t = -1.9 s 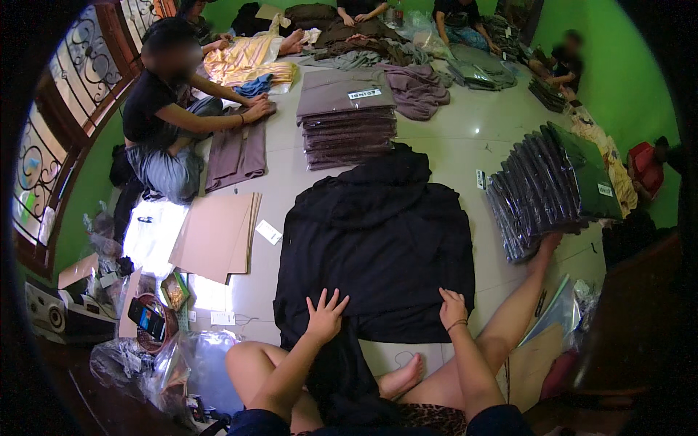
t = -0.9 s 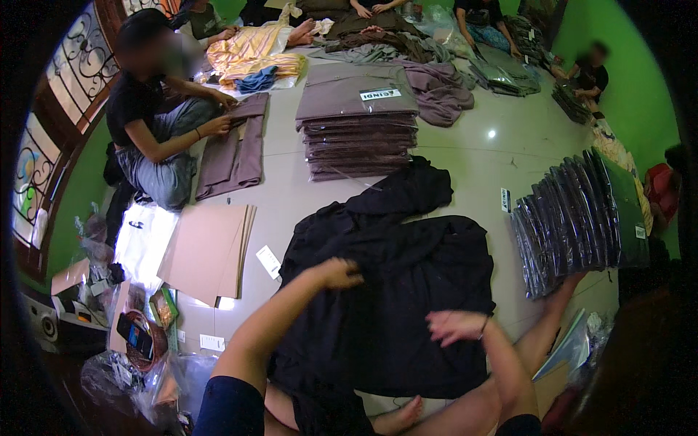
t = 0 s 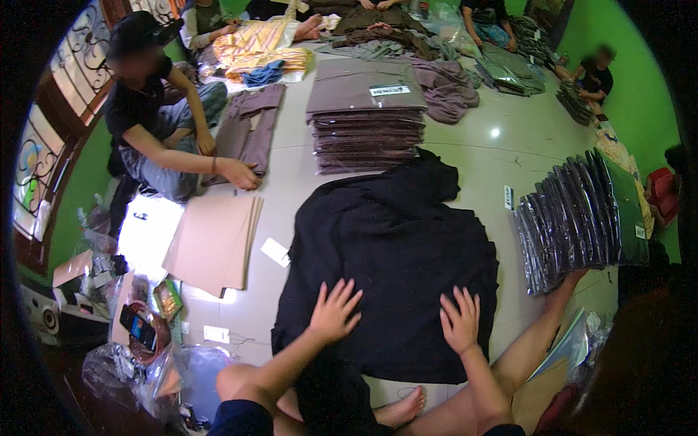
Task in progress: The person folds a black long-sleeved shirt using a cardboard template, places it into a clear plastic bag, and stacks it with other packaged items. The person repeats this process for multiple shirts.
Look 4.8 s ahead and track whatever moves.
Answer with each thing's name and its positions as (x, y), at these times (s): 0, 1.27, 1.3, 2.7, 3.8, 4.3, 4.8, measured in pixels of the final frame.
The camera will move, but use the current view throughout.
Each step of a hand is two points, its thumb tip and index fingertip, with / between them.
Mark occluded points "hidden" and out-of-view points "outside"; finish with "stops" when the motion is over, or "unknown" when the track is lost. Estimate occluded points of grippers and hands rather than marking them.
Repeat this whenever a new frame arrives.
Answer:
brown cardboard sheet: (540, 392) (540, 392) (540, 392) (532, 400) (553, 414) (543, 298) (347, 299)
left hand: (357, 311)/(356, 288) (306, 339)/(300, 325) (317, 344)/(312, 331) (314, 355)/(313, 348) (320, 355)/(317, 348) (325, 355)/(319, 345) (328, 310)/(318, 292)
right hand: (445, 313)/(447, 296) (457, 370)/(455, 364) (454, 373)/(452, 366) (499, 408)/(506, 404) (552, 427)/(551, 426) (474, 333)/(496, 312) (392, 315)/(414, 302)

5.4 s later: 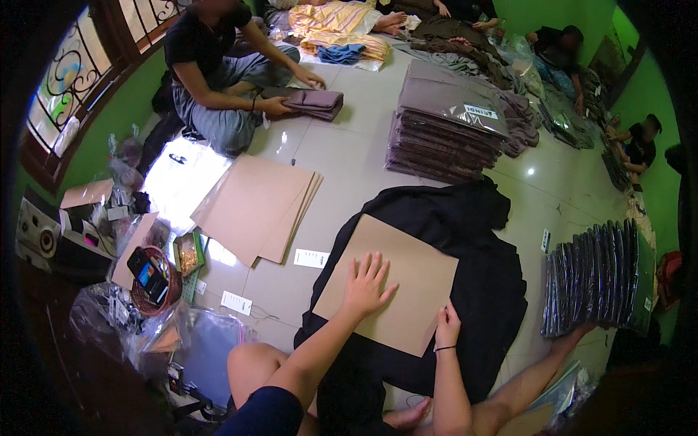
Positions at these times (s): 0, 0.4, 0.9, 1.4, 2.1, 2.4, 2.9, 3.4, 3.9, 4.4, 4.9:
black long-sleeved shirt: (425, 300) (425, 300) (425, 300) (425, 300) (415, 311) (412, 319) (415, 320) (407, 319) (419, 312) stops
right hand: (440, 309)/(447, 300) (494, 372)/(509, 361) (517, 410)/(517, 409) (432, 399)/(432, 392) (364, 396)/(368, 405) outside/(361, 433) outside (490, 300)/(467, 286) (467, 372)/(473, 355) (485, 346)/(490, 336) (481, 370)/(494, 358)

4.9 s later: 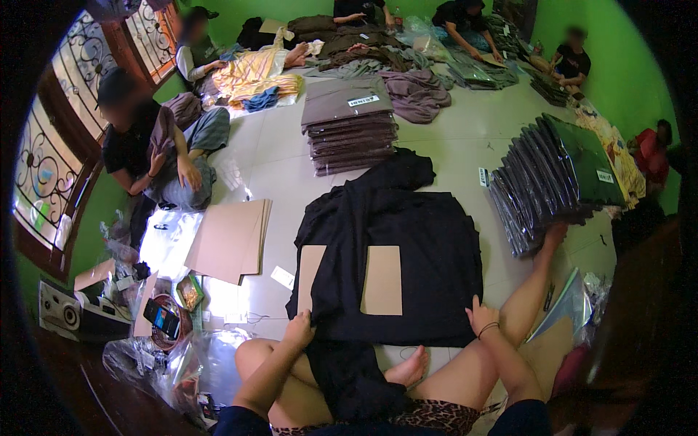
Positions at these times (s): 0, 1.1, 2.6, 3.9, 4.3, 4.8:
left hand: (315, 326)/(307, 314) (329, 310)/(314, 301) (319, 240)/(313, 235) (323, 272)/(320, 264) (343, 273)/(340, 255) (358, 277)/(338, 263)
right hand: (467, 311)/(476, 295) (419, 207)/(416, 210) (454, 241)/(451, 235) (404, 230)/(408, 222) (367, 310)/(375, 292) (394, 345)/(392, 343)

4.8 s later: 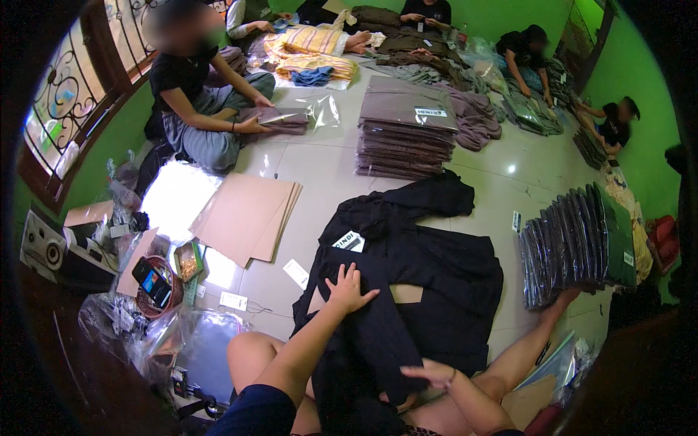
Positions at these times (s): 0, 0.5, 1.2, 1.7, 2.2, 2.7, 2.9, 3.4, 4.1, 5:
black long-sleeved shirt: (399, 305) (399, 296) (396, 303) (405, 299) (412, 297) (414, 299) (417, 299) (367, 306) (359, 302) (357, 332)
brown cardboard sheet: (404, 293) (404, 293) (404, 293) (404, 293) (404, 293) (404, 293) (404, 293) (317, 296) (321, 297) hidden
left hand: (377, 292)/(358, 271) (355, 281)/(373, 298) (332, 317)/(324, 316) (374, 267)/(368, 250) (374, 288)/(374, 274) (463, 301)/(464, 290) (456, 310)/(463, 303) (296, 311)/(302, 307) (343, 341)/(339, 352) (344, 343)/(342, 342)
right hand: (399, 371)/(393, 366) (408, 273)/(388, 273) (377, 312)/(382, 315) (451, 317)/(458, 301) (470, 339)/(482, 323) (459, 354)/(491, 339) (464, 352)/(494, 337) (395, 339)/(407, 320) (373, 267)/(371, 253) (355, 352)/(344, 332)

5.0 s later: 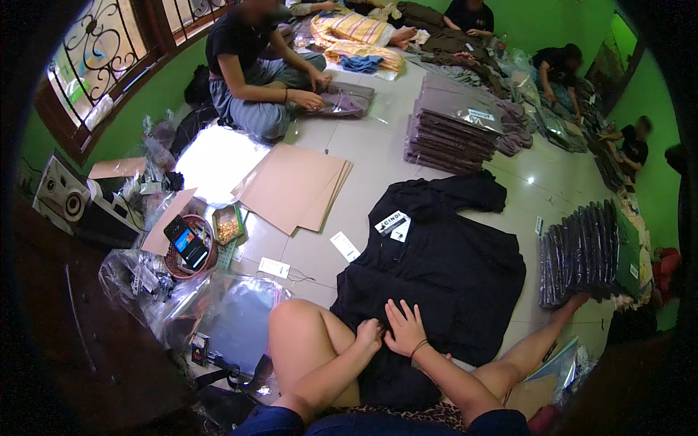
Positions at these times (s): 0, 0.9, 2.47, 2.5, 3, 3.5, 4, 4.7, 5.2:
black long-sleeved shirt: (395, 307) (452, 349) (379, 332) (380, 320) (342, 338) (329, 347) (329, 351) (355, 409) (340, 392)
clear plastic bag: (240, 322) (240, 322) (240, 322) (240, 322) (240, 322) (241, 318) (235, 321) (265, 336) (273, 344)
left hand: (379, 318)/(376, 317) (410, 343)/(425, 340) (336, 329)/(346, 314) (325, 330)/(341, 315) (287, 327)/(292, 320) (265, 324)/(263, 327) (180, 315)/(184, 315) (295, 344)/(296, 333) (291, 330)/(290, 312)
right hand: (392, 327)/(386, 305) (488, 348)/(476, 355) (403, 359)/(412, 328) (396, 361)/(412, 321) (350, 377)/(353, 347) (341, 377)/(345, 353) (337, 376)/(339, 350) (397, 424)/(368, 404) (342, 405)/(318, 379)

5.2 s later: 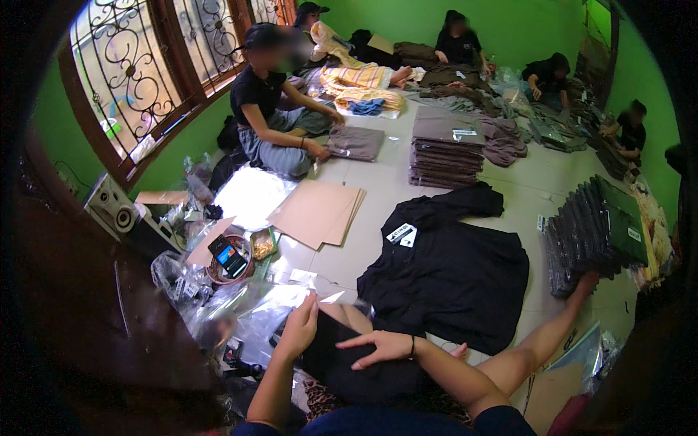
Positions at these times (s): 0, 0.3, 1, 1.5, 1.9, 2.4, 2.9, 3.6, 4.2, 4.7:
black long-sleeved shirt: (354, 358) (340, 303) (373, 321) (382, 322) (390, 316) (403, 308) (420, 294) (449, 277) stops
clear plastic bag: (300, 318) (328, 247) (384, 260) (383, 260) (396, 260) (430, 271) (438, 258) (451, 270) (449, 277) (448, 278)
left hand: (315, 306)/(315, 294) (334, 335)/(334, 299) (317, 283)/(335, 280) (352, 307)/(354, 298) (334, 296)/(345, 289) (356, 347)/(357, 331) (395, 286)/(396, 275) (417, 277)/(429, 293) (421, 296)/(419, 300) (415, 292)/(418, 297)
right hand: (356, 368)/(336, 346) (354, 352)/(352, 318) (383, 368)/(383, 337) (388, 352)/(388, 325) (390, 364)/(398, 345) (392, 355)/(406, 333) (419, 327)/(429, 300) (443, 299)/(447, 279) (436, 304)/(445, 297) (429, 311)/(429, 299)

